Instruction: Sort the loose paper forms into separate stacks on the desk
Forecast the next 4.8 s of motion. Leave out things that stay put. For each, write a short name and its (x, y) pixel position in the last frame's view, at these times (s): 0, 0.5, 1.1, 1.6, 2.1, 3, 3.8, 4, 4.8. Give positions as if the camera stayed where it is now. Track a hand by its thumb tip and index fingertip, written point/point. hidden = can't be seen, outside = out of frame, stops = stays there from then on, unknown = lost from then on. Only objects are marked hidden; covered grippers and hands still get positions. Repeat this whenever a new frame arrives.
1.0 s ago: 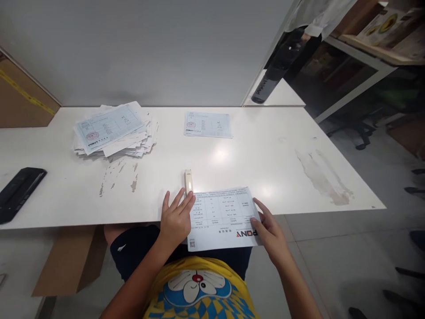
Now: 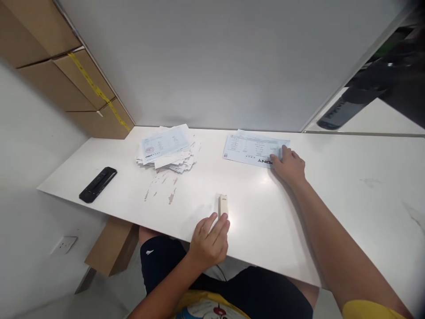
blue form with red corner stamp: (165, 143) (165, 143) (165, 143) (165, 143) (165, 143) (164, 148) (244, 236) (264, 239) (244, 265)
left hand: (223, 236)/(231, 222) (218, 221)/(227, 210) (232, 157)/(228, 141) (234, 160)/(231, 152) (235, 162)/(233, 153) (170, 158)/(168, 155) (213, 248)/(224, 239) (192, 234)/(189, 203) (189, 247)/(190, 235)
right hand: (272, 155)/(282, 146) (262, 165)/(269, 154) unknown

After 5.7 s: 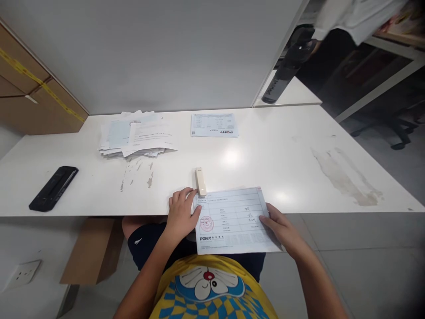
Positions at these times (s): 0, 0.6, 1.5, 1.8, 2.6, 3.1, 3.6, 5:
blue form with red corner stamp: (234, 221) (236, 217) (215, 141) (211, 126) stops
white printed sheet: (149, 137) (149, 137) (148, 135) (151, 139) (184, 147) (193, 151) (206, 157) hidden
pale blue cover sheet with red seal: hidden hidden hidden hidden (130, 134) (134, 133) (179, 149) (196, 143)
left hand: (196, 205)/(197, 191) (200, 207)/(207, 191) (163, 155)/(160, 139) (162, 153)/(158, 141) (176, 158)/(187, 149) (156, 147)/(157, 142) (193, 163)/(194, 161) (174, 149)/(173, 148)

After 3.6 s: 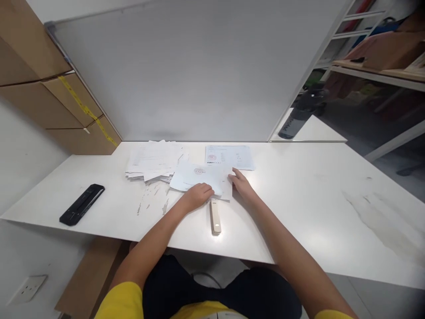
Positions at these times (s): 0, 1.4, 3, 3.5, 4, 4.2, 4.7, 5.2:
pale blue cover sheet with red seal: (198, 178) (215, 174) (269, 186) (232, 155) (233, 159) stops
white printed forms: hidden hidden (155, 157) (155, 157) (155, 157) (154, 162) (168, 177) (170, 168)
left hand: (210, 192)/(212, 190) (194, 179)/(193, 176) (216, 209)/(223, 205) (214, 207)/(221, 206) (159, 174)/(158, 167) (164, 181)/(169, 178) (179, 192)/(184, 196) (178, 191)/(187, 193)
right hand: (226, 176)/(225, 169) (237, 173)/(235, 168) (290, 187)/(289, 183) (257, 152)/(256, 150) (252, 194)/(249, 190) (249, 200)/(243, 197) (189, 179)/(199, 168) (190, 175)/(195, 167)

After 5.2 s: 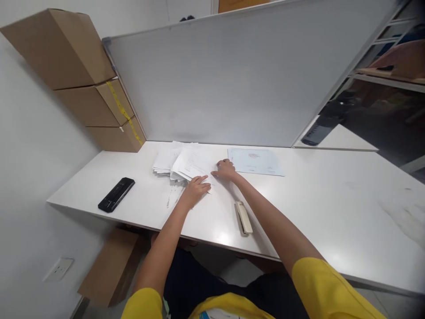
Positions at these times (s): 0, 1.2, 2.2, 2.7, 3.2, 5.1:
white printed forms: (197, 164) hidden (265, 177) (266, 169) (298, 254) (256, 157)
left hand: (203, 187)/(211, 189) (182, 168)/(185, 158) (221, 174)/(222, 176) (230, 175)/(228, 173) (230, 218)/(235, 211) (251, 221)/(246, 207)

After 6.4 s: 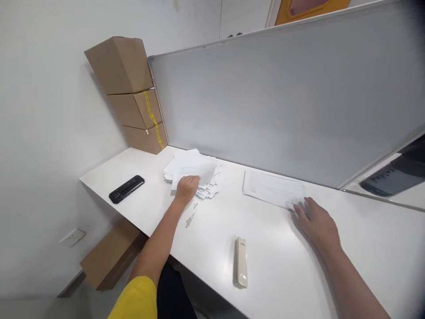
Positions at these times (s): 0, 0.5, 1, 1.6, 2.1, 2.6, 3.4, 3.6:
white printed forms: (195, 174) (244, 204) (254, 204) (262, 208) (260, 200) (263, 261) outside outside
left hand: (200, 180)/(201, 182) (246, 226)/(247, 216) (226, 193)/(224, 186) (231, 199)/(227, 185) (230, 198)/(229, 189) unknown
right hand: (297, 203)/(300, 199) (262, 212)/(266, 202) unknown

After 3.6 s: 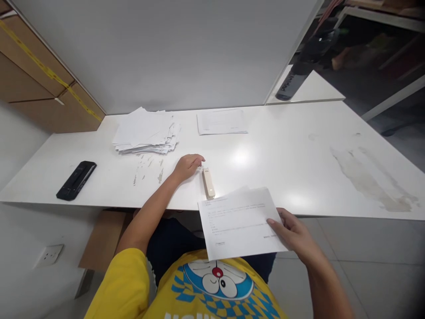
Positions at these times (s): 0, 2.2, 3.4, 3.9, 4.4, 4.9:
white printed forms: (242, 223) (220, 124) stops
white paper sheets: hidden (137, 133) (158, 172) (128, 199) (138, 222) (156, 217)
white printed sheet: hidden hidden (199, 158) (164, 148) (136, 140) (136, 140)
left hand: (201, 157)/(205, 164) (179, 132)/(176, 122) (140, 184)/(138, 186) (113, 218)/(115, 214) (121, 228)/(123, 222) (135, 218)/(143, 209)
right hand: (267, 218)/(265, 215) (249, 131)/(248, 131) (224, 162)/(201, 167) unknown

